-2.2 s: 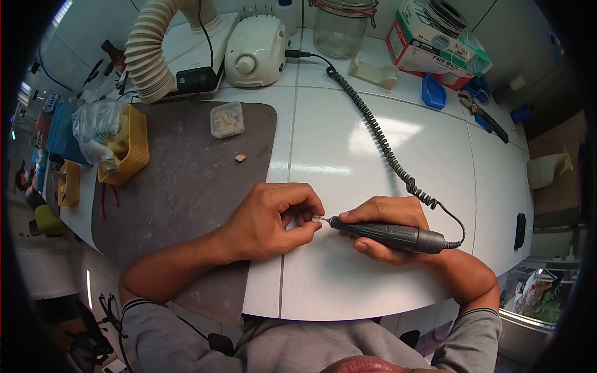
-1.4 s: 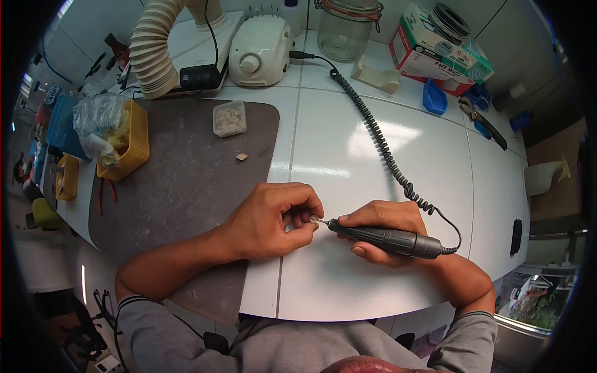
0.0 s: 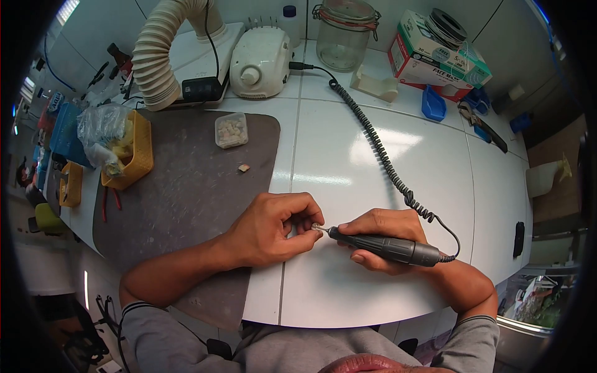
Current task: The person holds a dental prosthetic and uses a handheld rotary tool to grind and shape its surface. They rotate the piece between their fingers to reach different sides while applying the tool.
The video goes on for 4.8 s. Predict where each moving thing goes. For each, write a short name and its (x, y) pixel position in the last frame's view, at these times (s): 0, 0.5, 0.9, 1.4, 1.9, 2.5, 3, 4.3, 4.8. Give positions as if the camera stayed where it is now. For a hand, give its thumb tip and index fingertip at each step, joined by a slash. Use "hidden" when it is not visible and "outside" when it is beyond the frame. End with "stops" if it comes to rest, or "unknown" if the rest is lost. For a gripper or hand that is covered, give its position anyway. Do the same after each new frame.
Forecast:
dark gray corded rotary handpiece: (386, 247) (387, 244) (386, 245) (386, 244) (386, 244) (385, 246) (387, 247) (399, 232) (400, 230)
left hand: (318, 236)/(316, 225) (317, 236)/(317, 224) (318, 237)/(317, 224) (319, 236)/(317, 222) (319, 237)/(316, 223) (318, 238)/(316, 223) (318, 237)/(317, 223) (318, 231)/(316, 215) (315, 226)/(319, 212)
right hand: (351, 258)/(342, 230) (352, 254)/(343, 227) (351, 257)/(342, 230) (352, 256)/(343, 229) (351, 255)/(342, 227) (351, 257)/(342, 230) (352, 259)/(343, 231) (370, 240)/(358, 212) (373, 237)/(360, 213)

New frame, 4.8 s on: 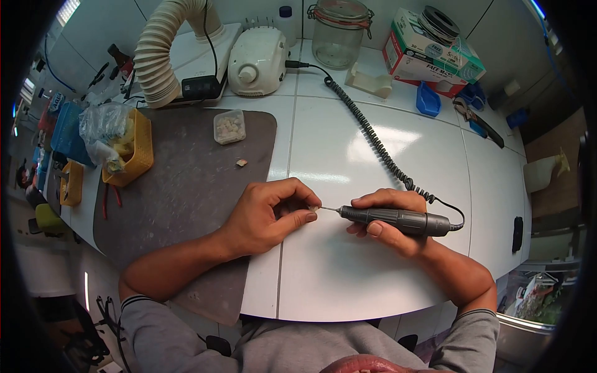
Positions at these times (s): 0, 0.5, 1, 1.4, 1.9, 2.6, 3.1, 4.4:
small ivory dental crown: (312, 209) (313, 212) (315, 217) (314, 218) (314, 216) (314, 220) (316, 226) (318, 230)
dark gray corded rotary handpiece: (395, 220) (393, 227) (390, 228) (387, 231) (388, 224) (388, 229) (385, 234) (386, 236)
left hand: (311, 218)/(315, 205) (312, 221)/(314, 210) (314, 224)/(317, 213) (314, 227)/(313, 215) (313, 223)/(311, 214) (311, 229)/(310, 218) (315, 231)/(313, 222) (315, 235)/(312, 227)
right hand: (368, 227)/(354, 204) (363, 235)/(352, 212) (357, 239)/(349, 213) (354, 241)/(346, 216) (356, 236)/(347, 212) (356, 240)/(346, 217) (352, 244)/(344, 221) (356, 246)/(344, 226)

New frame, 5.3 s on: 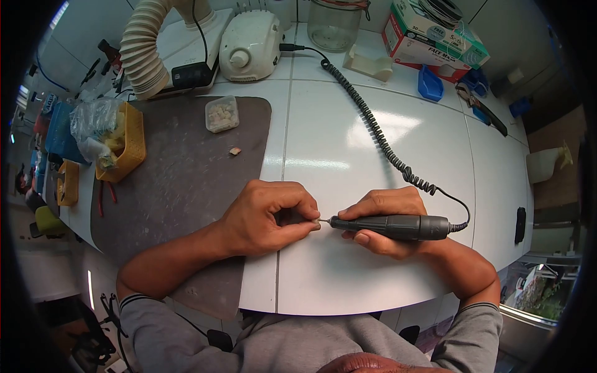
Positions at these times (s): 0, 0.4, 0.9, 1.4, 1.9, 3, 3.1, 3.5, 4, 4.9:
dark gray corded rotary handpiece: (390, 227) (387, 228) (387, 231) (389, 230) (390, 230) (400, 223) (403, 217) (395, 226) (391, 230) (388, 230)
right hand: (355, 238)/(342, 217) (354, 238)/(342, 217) (354, 241)/(342, 221) (356, 242)/(343, 222) (357, 241)/(344, 223) (367, 234)/(353, 215) (372, 229)/(358, 212) (362, 237)/(349, 218) (359, 240)/(346, 223) (357, 239)/(344, 223)

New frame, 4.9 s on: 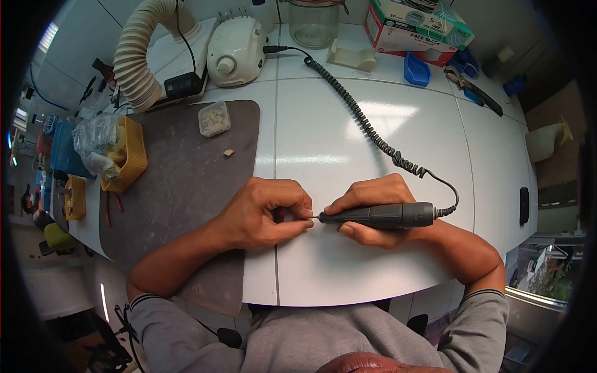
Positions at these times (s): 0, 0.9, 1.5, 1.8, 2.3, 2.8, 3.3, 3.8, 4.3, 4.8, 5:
small ivory dental crown: (308, 219) (308, 216) (309, 215) (310, 217) (305, 199) (308, 201) (309, 203) stops
dark gray corded rotary handpiece: (378, 216) (388, 210) (384, 211) (380, 213) (400, 184) (389, 198) (380, 205) (382, 205) (380, 211) stops
left hand: (305, 226)/(298, 221) (304, 223)/(299, 216) (306, 223)/(303, 215) (307, 224)/(304, 216) (304, 208)/(299, 199) (302, 210)/(301, 200) (301, 209)/(302, 201) (299, 215)/(301, 206) stops
right hand: (347, 227)/(334, 212) (357, 223)/(342, 206) (352, 223)/(340, 208) (348, 225)/(338, 212) (372, 190)/(352, 181) (354, 209)/(340, 194) (346, 218)/(335, 196) (345, 219)/(337, 201) (340, 221)/(335, 205) (342, 220)/(336, 205) (345, 222)/(337, 206)

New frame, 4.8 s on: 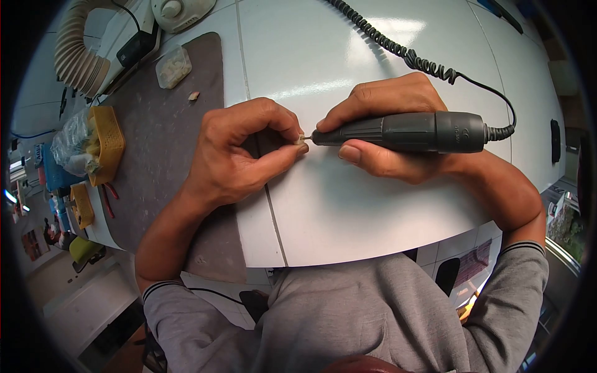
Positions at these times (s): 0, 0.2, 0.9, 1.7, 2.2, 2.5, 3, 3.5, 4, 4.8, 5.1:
small ivory dental crown: (300, 140) (299, 140) (289, 130) (284, 118) (288, 122) (293, 128) (293, 134) (296, 138) (291, 126) stops
dark gray corded rotary handpiece: (399, 132) (402, 132) (413, 101) (404, 109) (396, 122) (395, 130) (400, 129) (400, 130) (411, 105) (399, 124) (397, 126)
left hand: (290, 152)/(289, 140) (291, 150)/(288, 141) (289, 148)/(282, 132) (282, 132)/(276, 112) (284, 135)/(280, 120) (286, 141)/(284, 127) (287, 144)/(284, 131) (288, 147)/(284, 135) (284, 137)/(281, 122) stops
right hand: (345, 152)/(333, 130) (349, 155)/(336, 131) (369, 124)/(341, 101) (367, 128)/(339, 88) (345, 143)/(324, 105) (343, 149)/(322, 114) (348, 147)/(332, 122) (351, 152)/(328, 122) (368, 123)/(343, 99) (356, 144)/(330, 106) (353, 149)/(326, 109)

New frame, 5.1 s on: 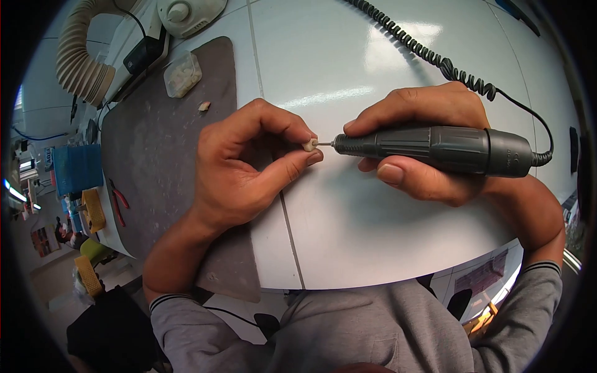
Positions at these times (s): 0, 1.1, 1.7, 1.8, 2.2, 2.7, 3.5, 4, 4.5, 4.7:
small ivory dental crown: (310, 145) (315, 158) (312, 152) (311, 153) (312, 154) (315, 157) stops
dark gray corded rotary handpiece: (434, 148) (434, 167) (450, 151) (451, 146) (449, 151) (450, 155) (444, 162) (435, 175) (431, 182) (432, 176)
left hand: (306, 160)/(299, 142) (304, 168)/(302, 159) (305, 164)/(294, 156) (304, 163)/(295, 155) (310, 161)/(298, 156) (313, 167)/(307, 153) (309, 169)/(304, 156) (313, 171)/(302, 166) (312, 168)/(301, 165) (308, 170)/(298, 163)
right hand: (384, 174)/(354, 125) (374, 191)/(353, 146) (397, 176)/(371, 132) (399, 173)/(371, 129) (399, 178)/(369, 135) (400, 182)/(371, 138) (391, 188)/(365, 146) (378, 193)/(361, 160) (372, 194)/(354, 160) (373, 198)/(351, 151)

